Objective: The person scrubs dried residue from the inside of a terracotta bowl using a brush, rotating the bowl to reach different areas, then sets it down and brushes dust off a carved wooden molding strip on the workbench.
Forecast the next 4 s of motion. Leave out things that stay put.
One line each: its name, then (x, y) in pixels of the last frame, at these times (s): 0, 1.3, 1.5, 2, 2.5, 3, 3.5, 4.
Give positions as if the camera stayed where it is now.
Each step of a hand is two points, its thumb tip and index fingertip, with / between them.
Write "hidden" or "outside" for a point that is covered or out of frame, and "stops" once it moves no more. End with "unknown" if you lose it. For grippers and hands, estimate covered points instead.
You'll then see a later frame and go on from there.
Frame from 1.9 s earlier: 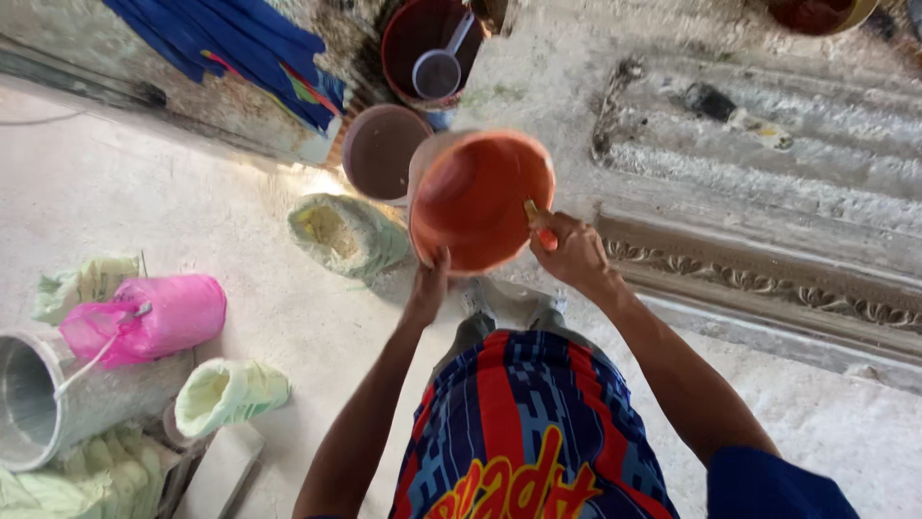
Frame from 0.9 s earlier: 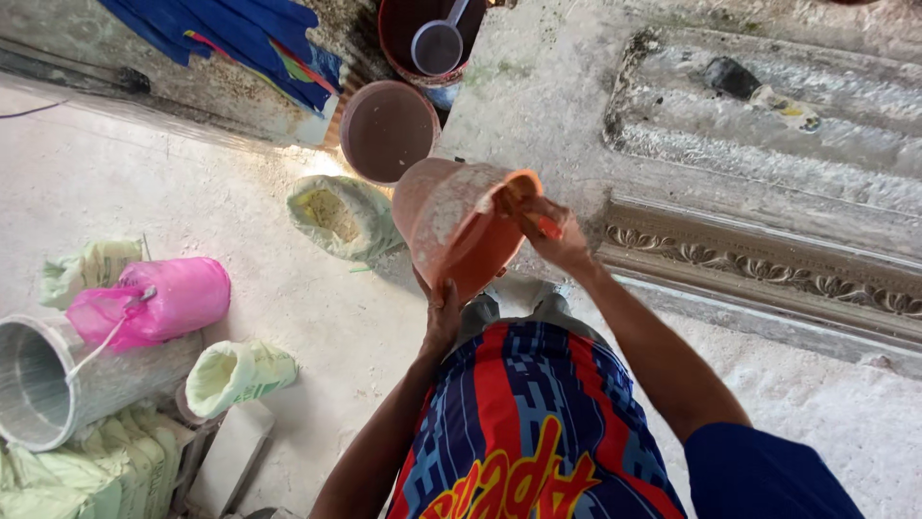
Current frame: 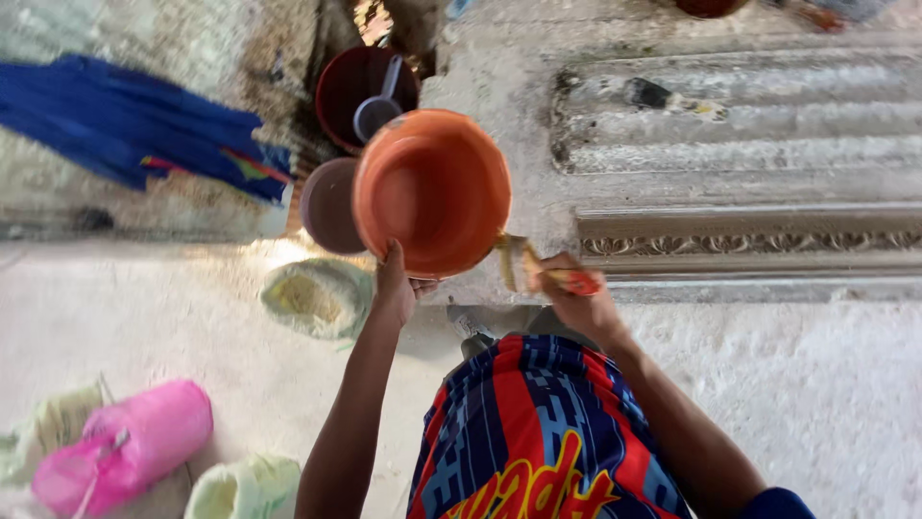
terracotta-colored bowl: (431, 193) (393, 246) (395, 239) (359, 166) (369, 134) (378, 139) stops
wide wooden paintbrush with red-tipped handle: (543, 270) outside outside outside outside outside outside outside
left hand: (391, 238)/(416, 245) (423, 314)/(429, 314) (425, 296)/(434, 294) (379, 238)/(386, 232) (378, 203)/(383, 223) (452, 415)/(431, 426) (447, 406)/(416, 407) (441, 397)/(411, 394)
right hand: (541, 281)/(539, 275) outside/(642, 1) (643, 7)/(637, 12) (658, 207)/(657, 221) (644, 72)/(636, 94) outside outside outside

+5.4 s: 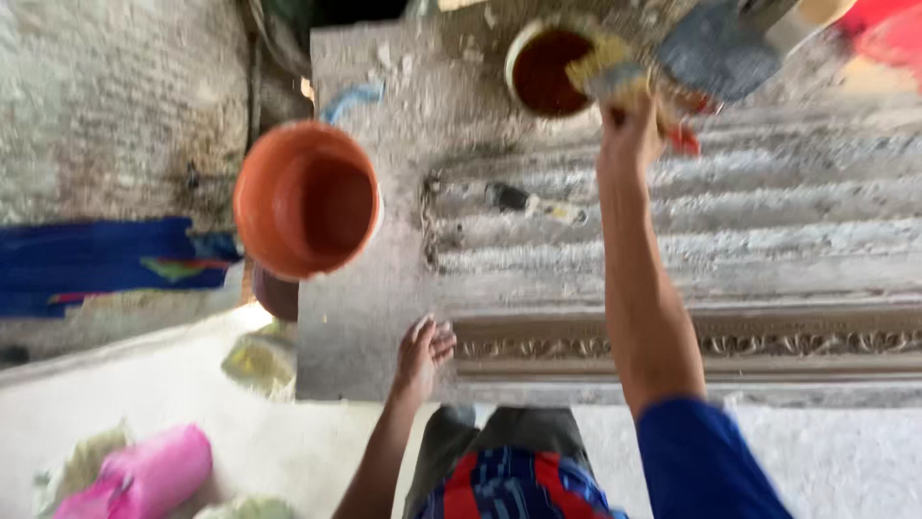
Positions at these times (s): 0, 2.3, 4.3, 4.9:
wide wooden paintbrush with red-tipped handle: (631, 92) hidden hidden outside
left hand: (428, 329)/(430, 321) (904, 211)/(854, 218) outside outside

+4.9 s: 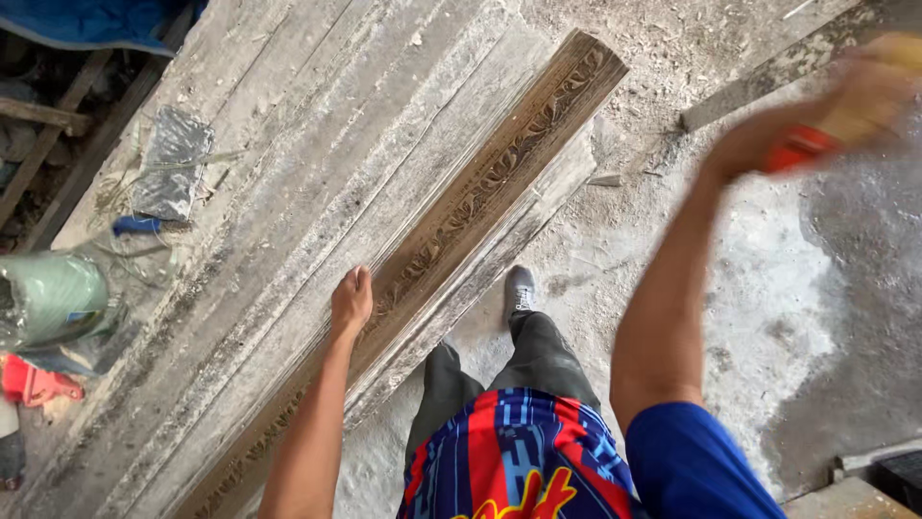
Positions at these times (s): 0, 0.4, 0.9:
wide wooden paintbrush with red-tipped handle: (850, 110) (608, 195) (440, 255)
left hand: (368, 265)/(366, 270) (380, 256)/(365, 255) (354, 293)/(351, 287)
right hand: (821, 58)/(819, 55) outside (428, 253)/(438, 256)

